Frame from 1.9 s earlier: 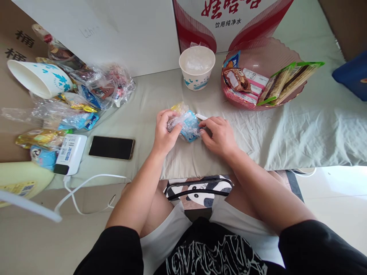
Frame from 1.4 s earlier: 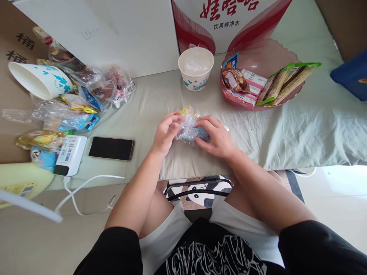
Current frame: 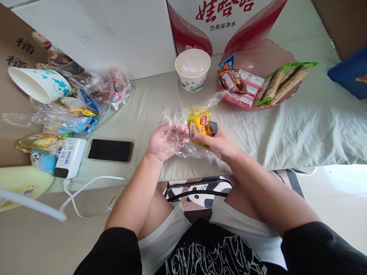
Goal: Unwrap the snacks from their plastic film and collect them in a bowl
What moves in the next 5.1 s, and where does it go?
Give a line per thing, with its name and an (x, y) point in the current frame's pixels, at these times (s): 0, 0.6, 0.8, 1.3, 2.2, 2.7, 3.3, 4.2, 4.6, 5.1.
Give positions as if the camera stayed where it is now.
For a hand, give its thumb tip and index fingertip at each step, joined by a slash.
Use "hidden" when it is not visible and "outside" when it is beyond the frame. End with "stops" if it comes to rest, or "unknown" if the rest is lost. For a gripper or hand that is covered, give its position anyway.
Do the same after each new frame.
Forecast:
yellow and blue snack packets: (200, 128) (234, 106) (270, 69) (267, 74) (263, 79) stops
clear plastic film: (182, 137) (158, 123) (161, 123) (166, 126) (179, 146) (210, 137) (189, 132) (185, 134) (183, 133) (193, 136)
left hand: (172, 120)/(180, 132) (132, 112)/(133, 127) (138, 113)/(139, 127) (140, 111)/(141, 127) (160, 122)/(163, 139) (202, 146)/(202, 138) (164, 145)/(164, 133) (160, 137)/(154, 126) (194, 179)/(196, 164) (195, 147)/(190, 126)
right hand: (192, 135)/(191, 126) (238, 100)/(216, 97) (270, 68)/(251, 61) unknown

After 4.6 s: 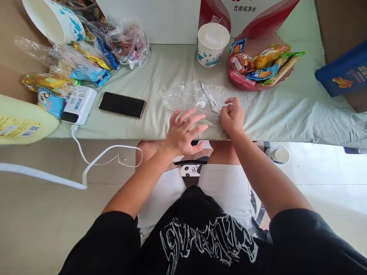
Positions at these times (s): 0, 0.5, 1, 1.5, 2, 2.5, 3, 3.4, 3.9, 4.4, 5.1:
clear plastic film: (192, 99) (201, 102) (198, 108) (196, 110) (194, 115) (197, 99) (195, 105) (194, 108) (194, 107) (193, 106) (197, 106)
left hand: (198, 137)/(201, 123) (201, 112)/(201, 92) (174, 103)/(172, 110) (179, 112)/(178, 121) (179, 113)/(179, 121) (165, 99)/(165, 110) (168, 106)/(162, 103) (168, 111)/(166, 104) (171, 112)/(173, 108) (173, 112)/(174, 106) (195, 106)/(195, 96)
right hand: (224, 110)/(222, 105) (221, 111)/(220, 106) (226, 110)/(223, 99) (213, 113)/(217, 102) (211, 118)/(210, 113) (220, 110)/(224, 105) (226, 107)/(229, 99) (226, 111)/(226, 100) (223, 110)/(224, 104) (220, 112)/(219, 103) (222, 110)/(221, 102)

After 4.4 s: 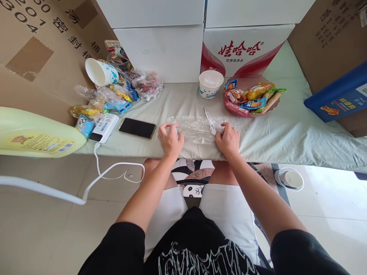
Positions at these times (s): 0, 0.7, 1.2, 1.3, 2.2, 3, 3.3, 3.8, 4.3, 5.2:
clear plastic film: (196, 129) (200, 129) (198, 128) (198, 128) (183, 126) (197, 128) (189, 125) (192, 125) (192, 126) (190, 135)
left hand: (178, 134)/(180, 129) (197, 129)/(198, 120) (195, 131)/(196, 120) (193, 130)/(193, 119) (173, 130)/(171, 115) (191, 130)/(184, 114) (184, 129)/(179, 117) (191, 134)/(186, 125) (191, 132)/(187, 131) (172, 115)/(180, 132)
right hand: (220, 134)/(219, 126) (222, 133)/(221, 126) (217, 129)/(223, 121) (211, 125)/(216, 115) (190, 130)/(193, 119) (204, 134)/(210, 123) (200, 133)/(204, 126) (204, 134)/(205, 132) (207, 132)/(208, 131) (204, 131)/(207, 136)

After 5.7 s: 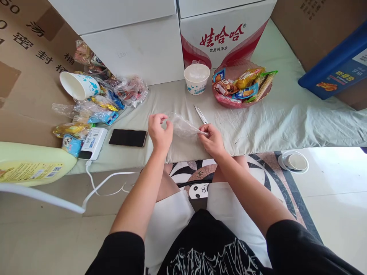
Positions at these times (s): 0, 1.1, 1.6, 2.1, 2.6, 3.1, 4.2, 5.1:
clear plastic film: (182, 126) (193, 52) (194, 81) (200, 78) stops
brown snack packets: hidden hidden hidden hidden hidden hidden (124, 88) (187, 130)
clear plastic film: hidden hidden hidden hidden hidden hidden (126, 88) (185, 129)
left hand: (169, 125)/(170, 121) (186, 66)/(188, 59) (194, 75)/(190, 73) (198, 73)/(199, 71) (182, 100)/(183, 97) (177, 118)/(176, 117) (148, 117)/(147, 122) (180, 117)/(186, 120)
right hand: (200, 134)/(202, 134) (204, 128)/(203, 131) (203, 130)/(204, 133) (201, 131)/(200, 134) (191, 141)/(190, 142) (190, 142)/(191, 144) (131, 93)/(123, 83) (194, 135)/(184, 121)

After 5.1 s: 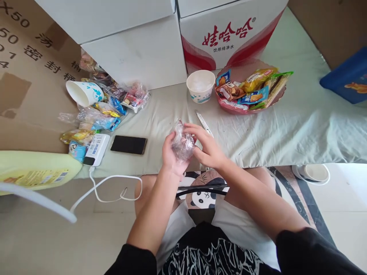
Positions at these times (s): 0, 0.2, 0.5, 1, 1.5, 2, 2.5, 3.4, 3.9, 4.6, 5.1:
white utility knife: (204, 124) (204, 124) (204, 124) (204, 124) (204, 124) (204, 124) (199, 122) (199, 129) (201, 121) (193, 123) (193, 120)
brown snack packets: (183, 143) (192, 128) (187, 114) (190, 129) (192, 127) (187, 124) (182, 121) (178, 117) (173, 117) (176, 116) (179, 118)
clear plastic film: (182, 141) (188, 130) (192, 122) (189, 130) (192, 127) (189, 123) (186, 121) (181, 117) (175, 116) (179, 116) (181, 117)
left hand: (176, 129)/(184, 130) (184, 116)/(193, 116) (195, 114)/(192, 113) (193, 131)/(189, 118) (195, 138)/(193, 124) (187, 125)/(179, 113) (190, 128)/(179, 113) (183, 122)/(175, 113) (178, 120)/(167, 112) (182, 120)/(170, 111) (187, 124)/(177, 113)
right hand: (191, 147)/(180, 133) (189, 140)/(186, 125) (192, 128)/(190, 126) (187, 138)/(189, 123) (192, 132)/(192, 123) (193, 130)/(198, 118) (198, 128)/(198, 123) (201, 133)/(199, 126) (204, 126)/(201, 121) (199, 128)/(193, 126) (199, 126)/(192, 123)

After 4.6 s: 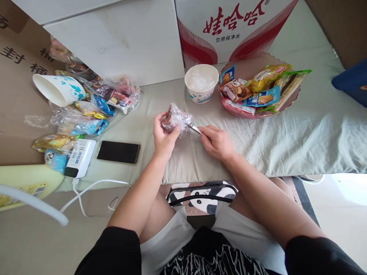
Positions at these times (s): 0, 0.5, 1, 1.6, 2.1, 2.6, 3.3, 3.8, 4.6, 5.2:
white utility knife: (195, 129) (195, 126) (206, 123) (217, 125) stops
brown snack packets: (175, 121) (178, 123) (175, 119) (191, 129) (195, 127) (195, 128) (190, 133) (191, 134) (215, 127) (256, 91)
clear plastic film: (178, 120) (180, 121) (178, 118) (189, 127) (192, 127) (193, 129) (176, 133) (189, 141) (184, 133) (190, 151)
left hand: (182, 126)/(167, 114) (187, 130)/(176, 116) (177, 124)/(168, 113) (183, 123)/(185, 122) (157, 119)/(156, 117) (181, 129)/(180, 127) (158, 121)/(158, 120) (181, 138)/(178, 132) (160, 118)/(157, 127) (167, 126)/(165, 136)
right hand: (201, 135)/(194, 131) (202, 132)/(193, 128) (212, 127)/(208, 121) (201, 134)/(197, 123) (234, 123)/(227, 120) (221, 125)/(217, 126) (208, 142)/(203, 145) (212, 133)/(208, 125) (208, 135)/(211, 119) (211, 135)/(218, 111)

